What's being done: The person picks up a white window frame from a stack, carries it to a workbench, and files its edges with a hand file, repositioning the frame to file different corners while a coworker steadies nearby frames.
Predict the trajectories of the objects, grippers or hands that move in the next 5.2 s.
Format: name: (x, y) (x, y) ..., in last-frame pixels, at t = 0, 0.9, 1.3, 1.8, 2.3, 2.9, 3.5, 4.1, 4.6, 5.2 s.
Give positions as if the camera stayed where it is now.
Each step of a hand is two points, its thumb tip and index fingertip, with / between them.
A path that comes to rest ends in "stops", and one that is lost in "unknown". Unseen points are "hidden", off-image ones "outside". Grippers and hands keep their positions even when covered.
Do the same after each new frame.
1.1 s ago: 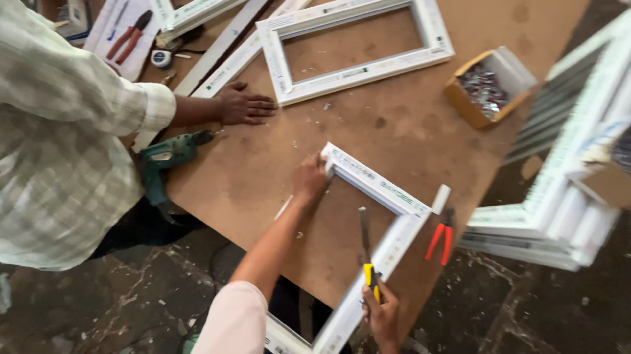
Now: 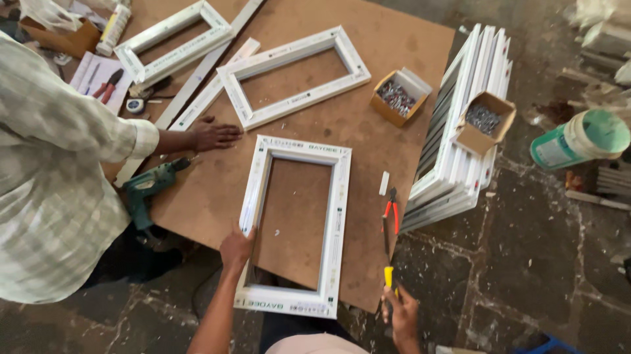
white rectangular window frame: (294, 226) (307, 237) (313, 243) (315, 239) stops
hand file with yellow and black handle: (387, 264) (390, 271) (372, 268) (309, 224) (295, 222) (291, 210) (293, 227) (289, 212) (292, 220) (287, 183)
left hand: (258, 220)/(239, 214) (284, 267)/(263, 274) (306, 284)/(286, 293) (274, 206)/(261, 197) (292, 193)/(277, 168) (288, 197)/(275, 168) (289, 206)/(275, 170) (289, 204)/(276, 172) (287, 212)/(275, 171) (285, 189)/(276, 174)
right hand: (385, 289)/(384, 291) (386, 298)/(384, 293) (372, 291)/(368, 286) (310, 246)/(318, 236) (293, 240)/(303, 230) (289, 229)/(298, 219) (289, 246)/(301, 236) (286, 232)/(294, 219) (290, 239)/(298, 225) (287, 204)/(293, 190)

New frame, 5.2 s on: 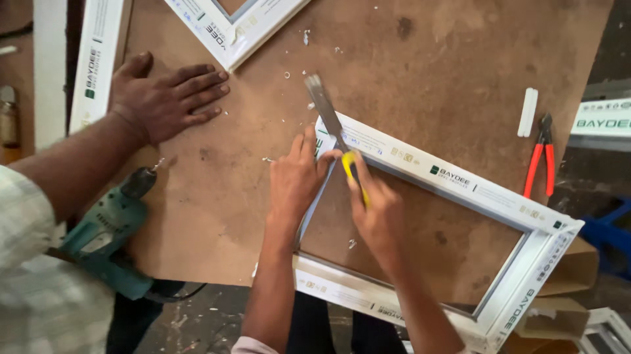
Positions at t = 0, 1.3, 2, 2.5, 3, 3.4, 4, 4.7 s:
hand file with yellow and black handle: (342, 146) (357, 184) (363, 192) (360, 189) (334, 132) (369, 198) (359, 189) (363, 185)
left hand: (337, 153)/(311, 125) (351, 172)/(312, 119) (355, 179)/(315, 121) (356, 184)/(317, 121) (341, 157)/(316, 125) (354, 173)/(316, 122) (358, 188)/(314, 120) (360, 180)/(316, 122)
right hand: (352, 185)/(359, 157) (366, 220)/(372, 195) (371, 224)/(378, 199) (368, 219)/(375, 194) (348, 169)/(354, 144) (376, 229)/(384, 204) (367, 220)/(374, 195) (371, 216)/(376, 190)

